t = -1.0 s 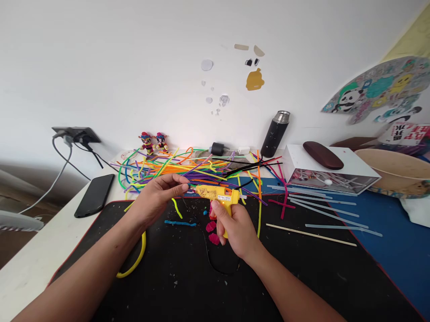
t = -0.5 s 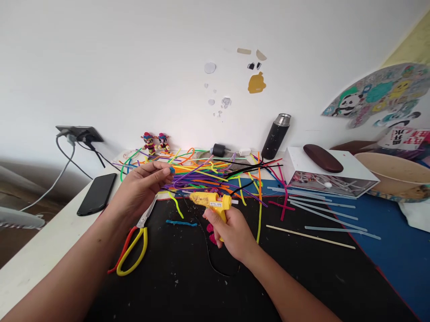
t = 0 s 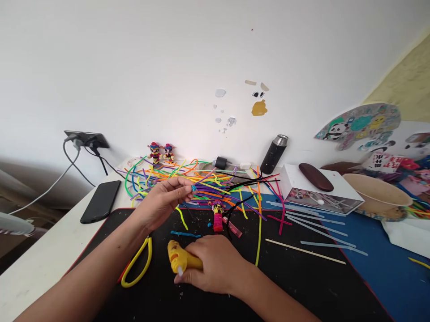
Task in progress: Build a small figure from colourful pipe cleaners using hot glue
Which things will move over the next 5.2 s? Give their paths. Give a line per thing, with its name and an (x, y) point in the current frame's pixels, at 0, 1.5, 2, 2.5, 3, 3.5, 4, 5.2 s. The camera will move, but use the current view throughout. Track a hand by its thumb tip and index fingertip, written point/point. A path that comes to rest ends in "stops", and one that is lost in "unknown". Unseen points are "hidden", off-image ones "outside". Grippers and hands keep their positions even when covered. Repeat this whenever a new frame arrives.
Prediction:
yellow hot glue gun: (180, 258) (171, 287) stops
small blue pipe cleaner piece: (194, 189) (214, 208) (215, 210) (217, 211) (218, 213) (229, 207) (236, 203) (223, 213)
small magenta pipe cleaner coil: (216, 238) (216, 238) (216, 238) (216, 238) (216, 238) (216, 238) (216, 238) (211, 211)
left hand: (193, 186)/(190, 186) (214, 207)/(211, 207) (217, 210)/(214, 211) (218, 212)/(215, 215) (220, 214)/(219, 217) (212, 212)/(214, 210) (192, 207)/(188, 206) (213, 213)/(209, 212)
right hand: (173, 275)/(190, 260) (216, 208)/(214, 205) (217, 211)/(215, 210) (219, 211)/(217, 212) (219, 214)/(217, 212) (233, 206)/(229, 207) (238, 202)/(236, 203) (224, 212)/(222, 214)

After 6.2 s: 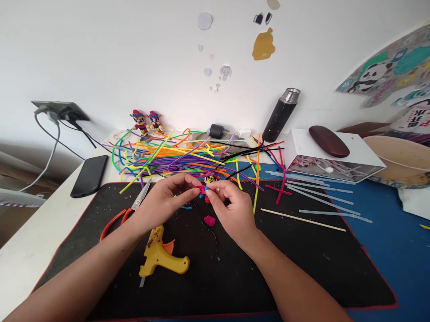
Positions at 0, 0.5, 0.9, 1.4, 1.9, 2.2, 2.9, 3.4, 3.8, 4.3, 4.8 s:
small blue pipe cleaner piece: (206, 188) (207, 188) (207, 189) (207, 188) (207, 189) (206, 189) (205, 190) (200, 186) (201, 189) (200, 192) (199, 196)
small magenta pipe cleaner coil: (202, 190) (203, 190) (205, 190) (204, 189) (205, 191) (205, 191) (204, 193) (197, 189) (198, 194) (198, 197) (197, 200)
left hand: (202, 189)/(202, 189) (204, 190)/(202, 189) (204, 190)/(202, 189) (203, 189)/(202, 187) (204, 190)/(202, 189) (205, 190)/(203, 189) (204, 191)/(202, 191) (198, 187)/(195, 186) (199, 190)/(196, 188) (197, 193)/(198, 192) (197, 197)/(199, 197)
right hand: (208, 190)/(206, 190) (210, 190)/(205, 188) (211, 188)/(206, 187) (208, 188)/(205, 186) (209, 189)/(207, 191) (209, 189)/(208, 193) (208, 190)/(206, 194) (211, 185)/(206, 187) (207, 191)/(203, 192) (204, 195)/(200, 191) (203, 198)/(196, 196)

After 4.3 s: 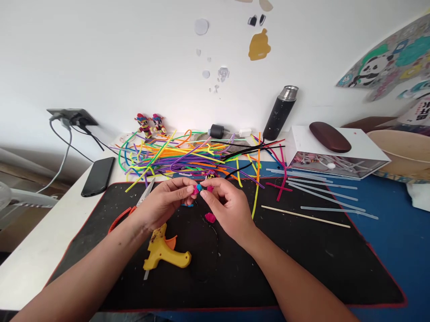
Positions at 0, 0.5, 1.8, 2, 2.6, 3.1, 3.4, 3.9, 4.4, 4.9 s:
right hand: (203, 191)/(200, 187) (202, 194)/(196, 192) (203, 192)/(198, 191) (202, 191)/(199, 194) (201, 191)/(199, 196) (200, 192)/(200, 198) (200, 191)/(200, 196) (199, 194)/(200, 198) (199, 195)/(201, 200) (197, 194)/(198, 197)

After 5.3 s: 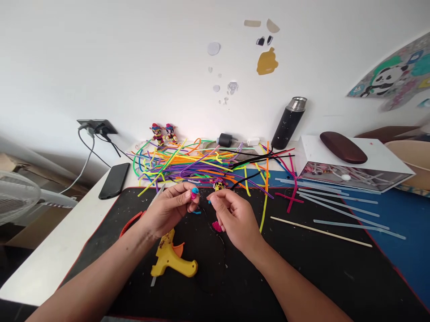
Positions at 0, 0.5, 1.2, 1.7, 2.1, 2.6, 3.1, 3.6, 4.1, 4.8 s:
small blue pipe cleaner piece: (195, 191) (202, 195) (204, 201) (203, 202) (203, 204) (203, 204) (205, 201) (205, 204) (201, 198) (209, 196)
small magenta pipe cleaner coil: (194, 197) (201, 201) (202, 207) (203, 208) (202, 210) (202, 210) (203, 208) (204, 210) (200, 204) (206, 196)
left hand: (194, 193)/(196, 192) (201, 198)/(202, 197) (202, 202)/(203, 203) (202, 203)/(203, 203) (203, 205)/(203, 204) (203, 205)/(204, 205) (203, 203)/(205, 204) (204, 204)/(205, 205) (200, 200)/(200, 200) (205, 194)/(205, 196)
right hand: (212, 195)/(208, 203) (211, 197)/(208, 205) (209, 199)/(207, 208) (208, 199)/(207, 207) (206, 201)/(207, 210) (207, 200)/(207, 209) (208, 198)/(209, 207) (207, 198)/(209, 208) (210, 196)/(211, 207) (217, 188)/(217, 200)

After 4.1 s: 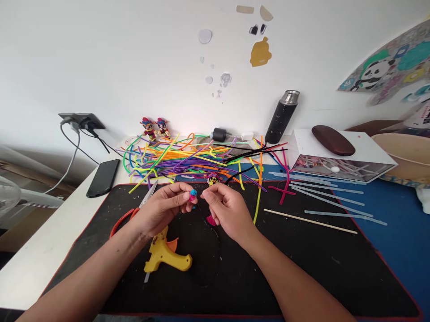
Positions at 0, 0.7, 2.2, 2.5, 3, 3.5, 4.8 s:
yellow hot glue gun: (162, 252) (162, 252) (162, 252) (162, 252) (161, 250) (189, 207) (212, 191)
small blue pipe cleaner piece: (193, 192) (203, 190) hidden (201, 189) (201, 189) hidden hidden
small magenta pipe cleaner coil: (193, 199) (199, 191) hidden (195, 190) (195, 190) hidden hidden
small blue pipe cleaner piece: hidden (204, 197) hidden (174, 194) (155, 194) (132, 174) (181, 184)
left hand: (193, 194)/(194, 195) (199, 189)/(199, 191) (200, 196)/(201, 197) (175, 196)/(175, 191) (152, 197)/(159, 190) (129, 177)/(137, 171) (180, 184)/(183, 180)
right hand: (203, 190)/(204, 201) (210, 182)/(210, 194) (199, 196)/(201, 205) (169, 237)/(176, 230) (160, 269)/(172, 248) (185, 211)/(185, 217) (203, 193)/(214, 220)

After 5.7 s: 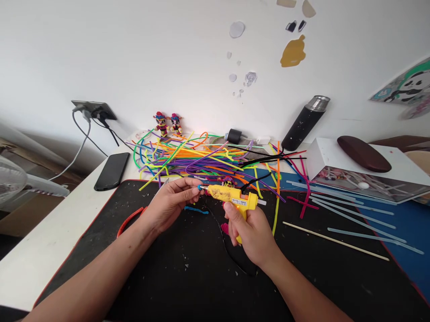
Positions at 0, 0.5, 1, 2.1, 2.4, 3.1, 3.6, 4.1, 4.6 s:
yellow hot glue gun: (234, 199) (234, 198) (233, 198) (233, 199) (234, 198) (233, 198) (233, 198) (233, 198) (198, 228)
small blue pipe cleaner piece: (200, 189) (199, 187) (199, 188) (199, 187) (200, 188) (199, 187) (199, 186) (194, 183) (181, 175)
left hand: (200, 189)/(201, 184) (199, 188)/(199, 183) (201, 189)/(200, 184) (200, 189)/(199, 184) (201, 190)/(200, 185) (200, 189)/(199, 183) (200, 189)/(198, 183) (197, 185)/(192, 179) (182, 179)/(180, 173)
right hand: (225, 201)/(234, 232) (225, 201)/(234, 234) (224, 201)/(233, 234) (224, 201)/(234, 235) (224, 200)/(235, 234) (224, 200)/(232, 230) (224, 201)/(234, 233) (224, 200)/(233, 231) (190, 240)/(203, 237)

